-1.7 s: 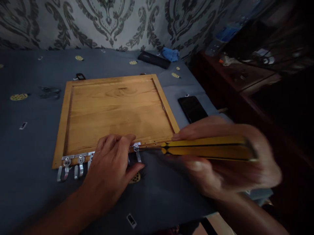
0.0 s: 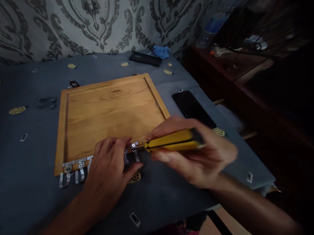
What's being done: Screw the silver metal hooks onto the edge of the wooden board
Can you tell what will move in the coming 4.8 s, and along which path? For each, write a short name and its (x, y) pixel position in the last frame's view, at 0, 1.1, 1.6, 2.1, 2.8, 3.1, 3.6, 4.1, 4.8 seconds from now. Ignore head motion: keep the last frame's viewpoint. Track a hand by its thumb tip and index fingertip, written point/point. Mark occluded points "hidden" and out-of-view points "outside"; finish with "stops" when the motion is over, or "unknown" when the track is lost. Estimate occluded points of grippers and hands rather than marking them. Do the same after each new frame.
yellow and black screwdriver: (167, 142) (154, 140) (154, 149) (198, 138) (161, 142) (157, 146) (155, 147) (204, 137) (160, 144)
right hand: (146, 149)/(152, 142) (139, 155)/(140, 140) (135, 160)/(142, 148) (169, 145)/(169, 149) (144, 151)/(155, 149) (138, 159)/(139, 141) (140, 162)/(142, 146) (165, 146)/(167, 145) (141, 153)/(148, 144)

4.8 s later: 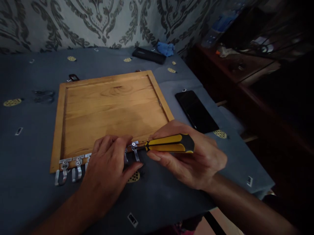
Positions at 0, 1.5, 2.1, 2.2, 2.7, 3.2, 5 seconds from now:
yellow and black screwdriver: (165, 144) (163, 151) (151, 148) (151, 148) (152, 148) (152, 152) hidden
left hand: (136, 156)/(133, 141) (138, 157)/(133, 142) (135, 156)/(133, 142) (136, 157)/(133, 142) (134, 160)/(134, 144) (162, 164)/(172, 142) unknown
right hand: (143, 154)/(151, 144) (150, 167)/(138, 146) (131, 153)/(141, 153) (134, 158)/(138, 150) (141, 163)/(151, 169) (140, 162)/(147, 167) (136, 164)/(133, 139)

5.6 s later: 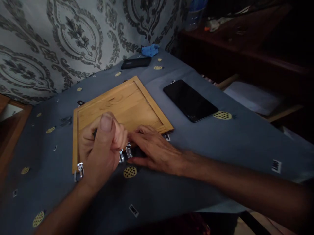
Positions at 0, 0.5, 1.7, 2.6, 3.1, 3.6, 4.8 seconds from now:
yellow and black screwdriver: (105, 137) (102, 148) (120, 142) (129, 132) (129, 133) (115, 138) (115, 135)
left hand: (118, 104)/(112, 146) (89, 98)/(95, 147) unknown
right hand: (128, 160)/(125, 144) (128, 161)/(122, 140) (127, 160)/(121, 132) (119, 140)/(117, 134) (120, 141)/(114, 136) (108, 148)/(105, 142) (112, 141)/(110, 136)

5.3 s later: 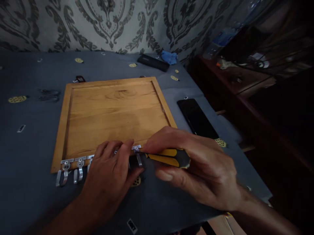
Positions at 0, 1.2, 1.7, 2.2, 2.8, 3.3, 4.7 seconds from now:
yellow and black screwdriver: (163, 157) (207, 144) (180, 145) (168, 157) (180, 144) hidden (166, 151)
right hand: (151, 172)/(145, 155) (191, 146)/(189, 136) (167, 150)/(165, 141) (154, 167)/(140, 150) (170, 153)/(160, 141) unknown

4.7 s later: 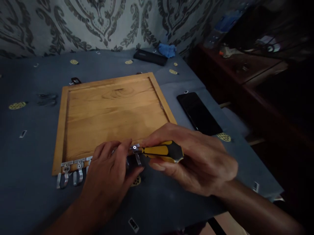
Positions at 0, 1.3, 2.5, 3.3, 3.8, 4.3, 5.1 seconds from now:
yellow and black screwdriver: (159, 151) (161, 132) (165, 150) (153, 158) (154, 153) (156, 164) (154, 153)
right hand: (146, 164)/(143, 147) (151, 137)/(151, 139) (151, 159)/(149, 150) (142, 173)/(137, 154) (137, 162)/(142, 153) (137, 181)/(134, 161) (137, 167)/(139, 153)

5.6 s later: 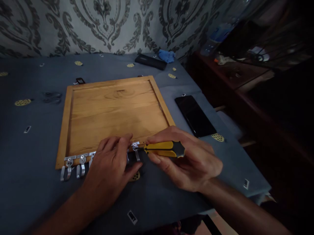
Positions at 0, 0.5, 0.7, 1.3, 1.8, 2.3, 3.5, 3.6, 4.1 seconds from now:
yellow and black screwdriver: (161, 149) (165, 130) (160, 133) (159, 133) (177, 133) (165, 138) (155, 150) (155, 149) (150, 146)
right hand: (150, 155)/(148, 145) (152, 135)/(153, 133) (149, 137)/(151, 134) (148, 137)/(153, 141) (160, 139)/(161, 133) (152, 142)/(154, 141) (145, 160)/(135, 145) (145, 161)/(138, 147) (138, 157)/(138, 144)

